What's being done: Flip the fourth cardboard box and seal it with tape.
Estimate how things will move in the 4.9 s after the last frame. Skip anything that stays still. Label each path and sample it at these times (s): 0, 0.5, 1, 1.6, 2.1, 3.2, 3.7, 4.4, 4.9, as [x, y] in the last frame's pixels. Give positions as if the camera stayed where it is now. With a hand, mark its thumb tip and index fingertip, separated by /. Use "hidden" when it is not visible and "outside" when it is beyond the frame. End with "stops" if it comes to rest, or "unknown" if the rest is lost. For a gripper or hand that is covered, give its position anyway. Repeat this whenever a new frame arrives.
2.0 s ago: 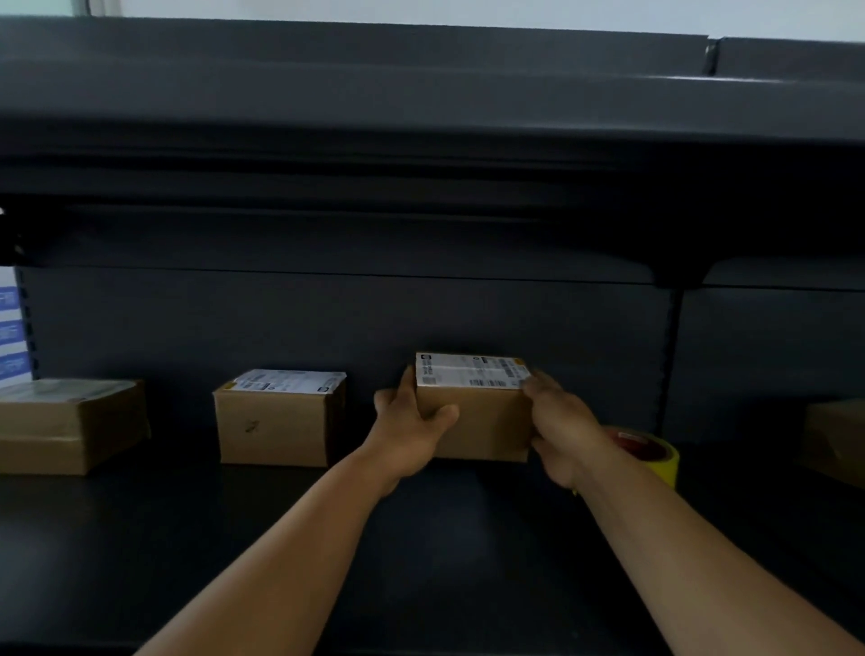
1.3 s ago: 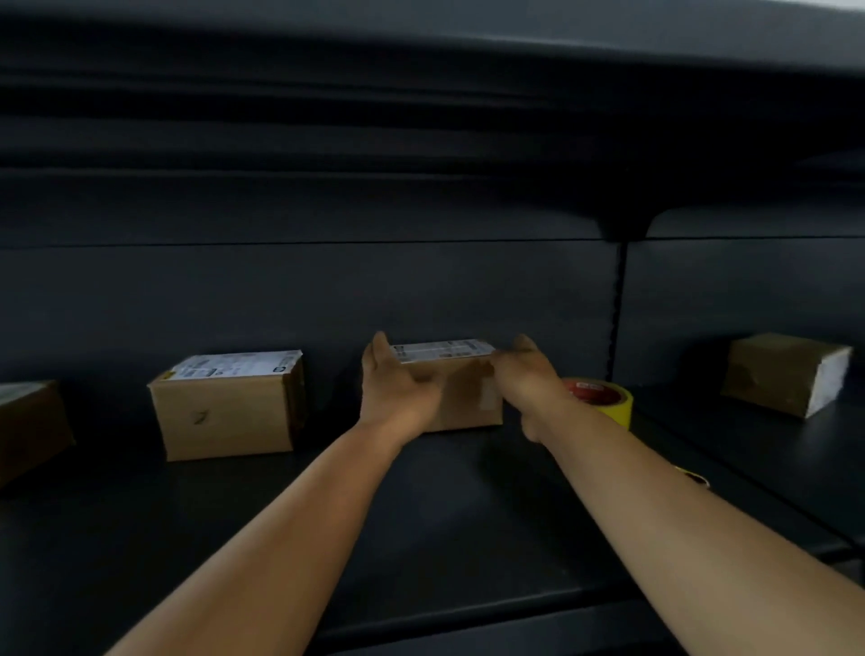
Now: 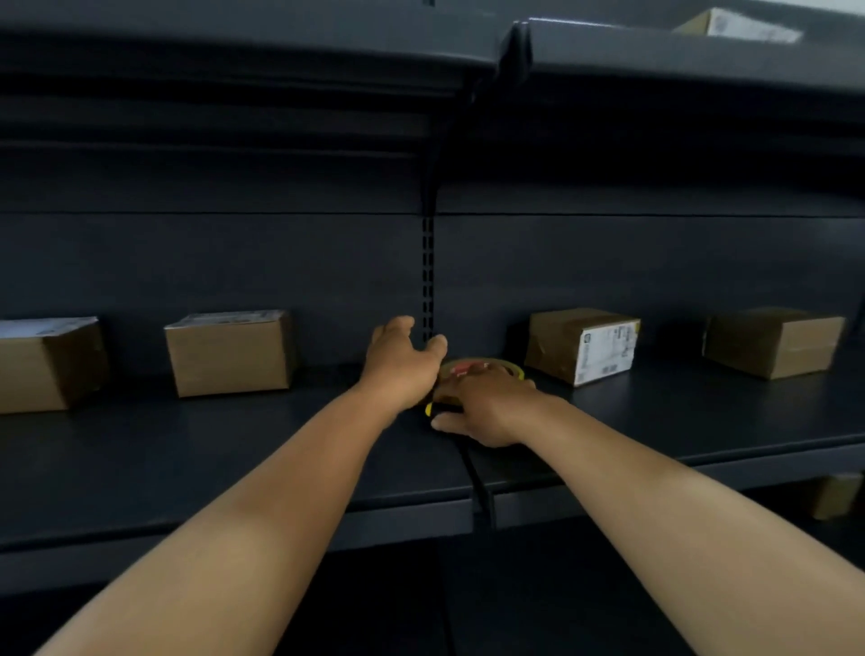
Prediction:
cardboard box with white and yellow label: [582, 346] [582, 346] [582, 346] [582, 346] [581, 347] [528, 310] [542, 321] [560, 335] [566, 346]
yellowish tape roll: [482, 380] [565, 388] [646, 386] [692, 362] stops
yellow and black utility knife: [432, 410] [545, 414] [706, 428] [750, 379] [780, 367] stops
left hand: [441, 330]/[410, 310] [527, 331]/[497, 320] [567, 328]/[531, 320] [582, 315]/[538, 314] [573, 314]/[539, 325] [536, 324]/[479, 305] [544, 366]/[505, 273] [565, 322]/[493, 277] [564, 368]/[517, 273]
right hand: [427, 418]/[426, 391] [534, 423]/[528, 407] [619, 414]/[603, 402] [676, 395]/[663, 387] [648, 328]/[650, 318] [592, 281]/[585, 289] [612, 274]/[589, 291] [612, 280]/[586, 291] [608, 297]/[597, 298]

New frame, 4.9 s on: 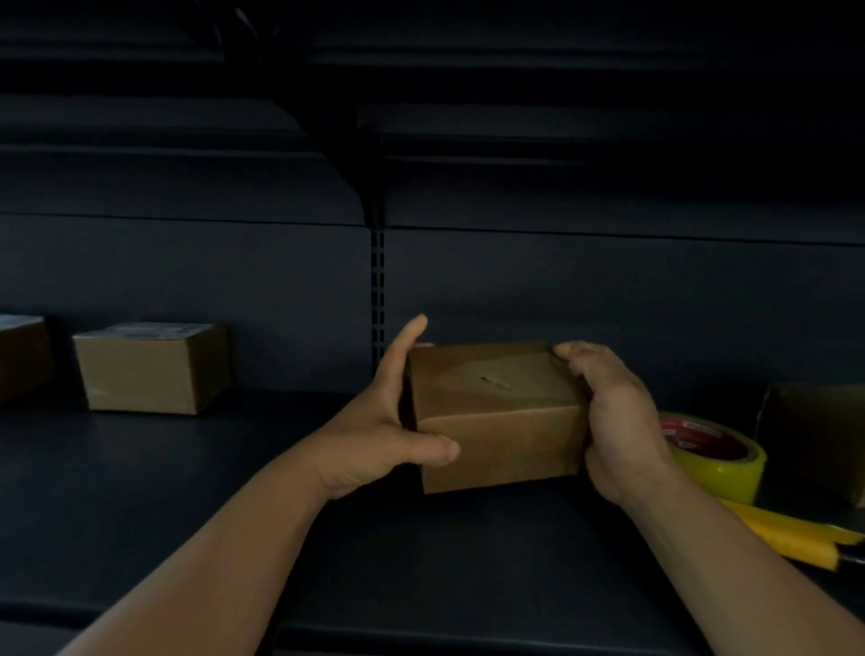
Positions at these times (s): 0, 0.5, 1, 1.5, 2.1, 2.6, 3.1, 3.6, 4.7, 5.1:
cardboard box with white and yellow label: [497, 414] [498, 444] [511, 460] stops
yellowish tape roll: [708, 459] [708, 459] [696, 458] [656, 415] [563, 348] [559, 357] [556, 354] [550, 321] [580, 317] [630, 370]
left hand: [460, 453]/[429, 311] [463, 474]/[440, 342] [470, 479]/[450, 352] [481, 457]/[445, 346] [531, 312]/[521, 263] [524, 314]/[520, 305] [494, 284]/[497, 301] [479, 284]/[478, 300] [476, 324]/[463, 320] [458, 354]/[446, 354]
right hand: [565, 353]/[547, 352] [549, 365]/[539, 372] [634, 441]/[625, 422] [638, 402]/[642, 372] [551, 350]/[537, 323] [549, 351]/[529, 323] [548, 334]/[532, 320] [574, 290]/[573, 249] [595, 288]/[600, 239] [621, 325]/[586, 290]

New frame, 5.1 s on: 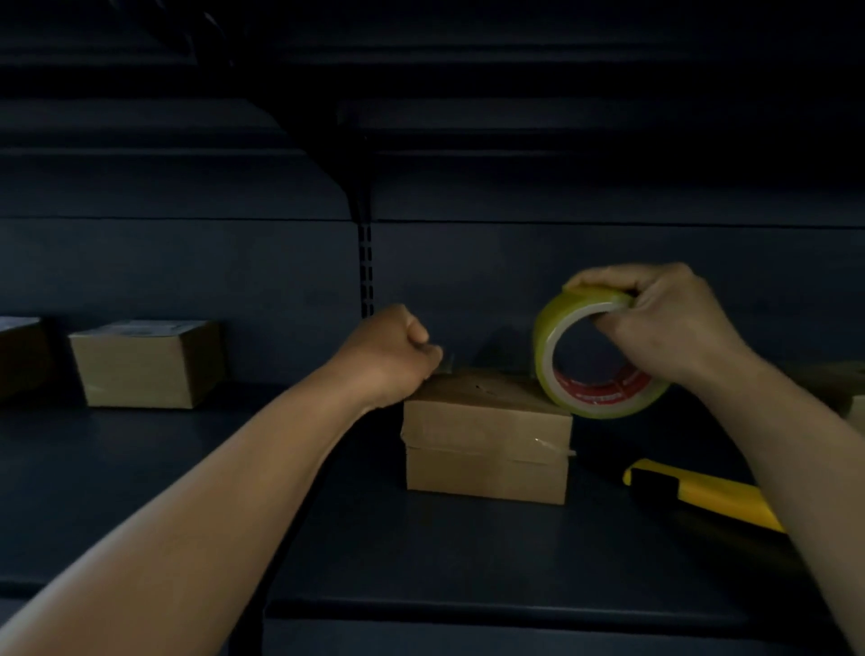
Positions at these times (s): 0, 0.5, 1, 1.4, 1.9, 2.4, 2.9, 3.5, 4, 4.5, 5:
cardboard box with white and yellow label: [488, 440] [488, 440] [488, 440] [488, 439] [487, 439] [487, 438] [486, 437] [474, 435] [472, 434] [473, 431] [473, 399]
yellowish tape roll: [601, 352] [596, 352] [593, 352] [589, 351] [594, 355] [601, 357] [625, 389] [615, 391] [615, 392] [611, 391] [595, 323]
left hand: [442, 342]/[430, 342] [443, 353]/[438, 357] [446, 366]/[427, 371] [527, 434]/[518, 366] [503, 444]/[506, 353] [506, 448]/[509, 356] [505, 440]/[506, 350] [492, 442]/[459, 349] [520, 447]/[508, 356] [534, 454]/[518, 358] [555, 416]/[534, 296]
right hand: [597, 310]/[562, 277] [579, 308]/[542, 284] [570, 310]/[532, 288] [566, 310]/[523, 291] [562, 315]/[529, 288] [601, 331]/[612, 286] [622, 363]/[607, 319] [617, 367]/[599, 323] [617, 365]/[598, 323] [610, 364]/[591, 324] [589, 301]/[598, 242]

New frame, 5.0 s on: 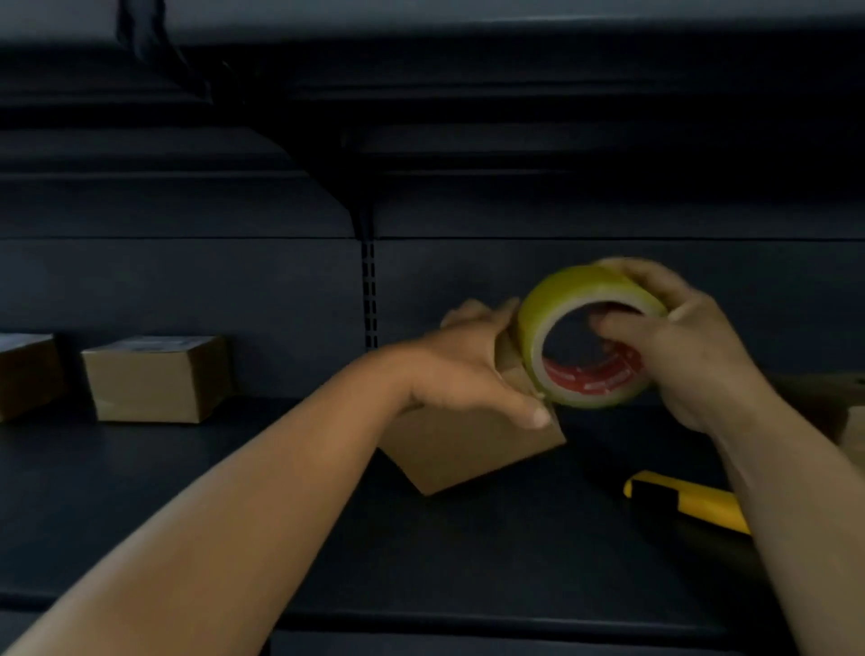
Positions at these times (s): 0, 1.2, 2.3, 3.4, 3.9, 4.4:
cardboard box with white and yellow label: [472, 413] [447, 432] [454, 452] [455, 449] [454, 449] [436, 454]
yellowish tape roll: [591, 337] [548, 386] [426, 353] [580, 424] [583, 426] [610, 433]
left hand: [553, 428]/[531, 309] [451, 400]/[426, 330] [428, 463]/[424, 377] [425, 464]/[422, 381] [532, 467]/[524, 361] [521, 466]/[520, 376]
right hand: [585, 315]/[591, 258] [555, 362]/[541, 345] [441, 351]/[440, 335] [579, 404]/[544, 362] [572, 401]/[541, 361] [597, 414]/[543, 389]

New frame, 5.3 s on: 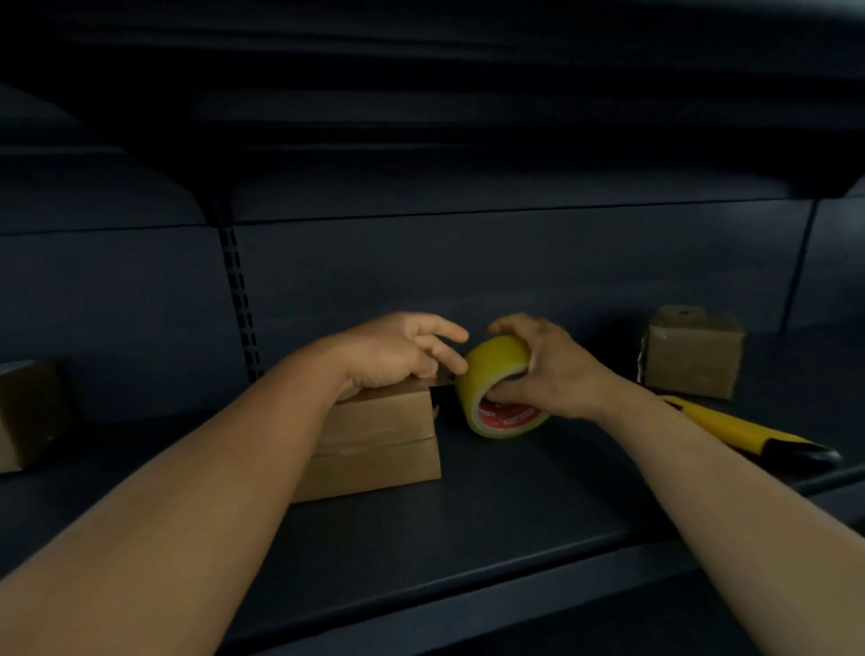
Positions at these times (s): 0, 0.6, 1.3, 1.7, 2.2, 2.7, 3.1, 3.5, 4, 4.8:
cardboard box with white and yellow label: [365, 440] [456, 438] [373, 446] [335, 454] [336, 456] stops
yellowish tape roll: [503, 388] [449, 389] [449, 389] [449, 389] [449, 389] [449, 389] [449, 389] [434, 387] [445, 389] [463, 377]
yellow and black utility knife: [741, 434] [787, 436] [606, 394] [454, 381] [513, 402] [575, 430] [607, 445] [591, 430] stops
left hand: [423, 372]/[467, 342] [500, 348]/[538, 326] [436, 353]/[457, 339] [384, 360]/[422, 342] [387, 362]/[421, 335] [394, 377]/[421, 336] [396, 381]/[423, 336] [395, 382]/[422, 332] [400, 381]/[424, 324] [407, 382]/[425, 325]
right hand: [481, 396]/[482, 327] [654, 421]/[657, 382] [550, 345]/[511, 296] [475, 385]/[411, 327] [497, 378]/[436, 346] [555, 412]/[513, 377] [524, 387]/[520, 354] [412, 388]/[415, 344] [446, 338]/[452, 339] [470, 381]/[445, 337]

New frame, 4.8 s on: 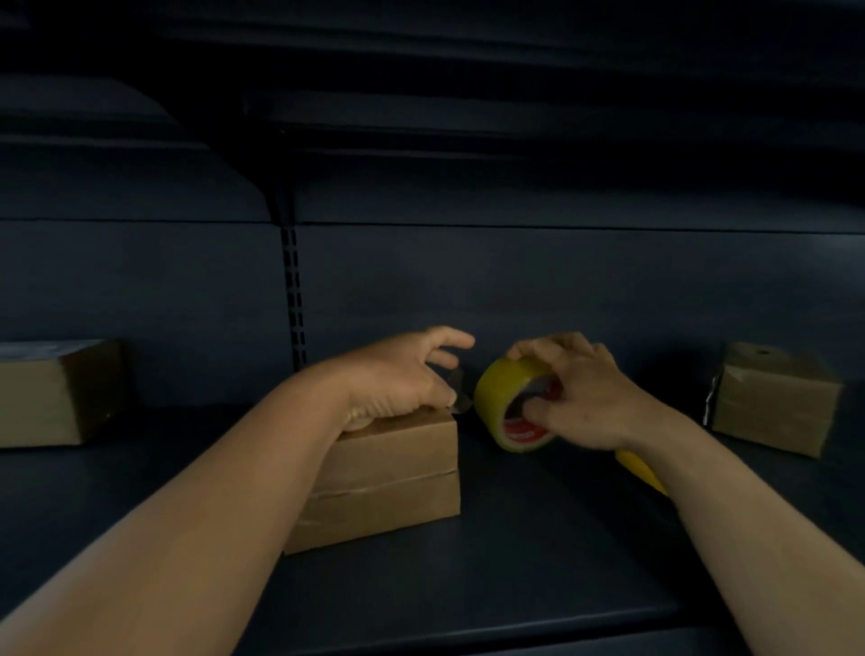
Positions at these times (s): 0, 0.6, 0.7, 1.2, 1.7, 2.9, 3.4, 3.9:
cardboard box with white and yellow label: [377, 476] [378, 474] [378, 474] [379, 468] [378, 467] [374, 459] [382, 396] [390, 369]
yellowish tape roll: [520, 403] [527, 416] [526, 423] [534, 439] stops
left hand: [455, 400]/[478, 341] [456, 400]/[479, 339] [455, 401]/[477, 339] [442, 377]/[460, 324] [431, 377]/[455, 324] [293, 375]/[312, 431] [366, 397]/[319, 326] [369, 407]/[327, 304]
right hand: [521, 405]/[498, 356] [539, 446]/[518, 382] [534, 456]/[515, 383] [454, 338]/[466, 366] [456, 392]/[475, 367] [426, 385]/[425, 374] [444, 386]/[428, 332] [436, 377]/[435, 336]

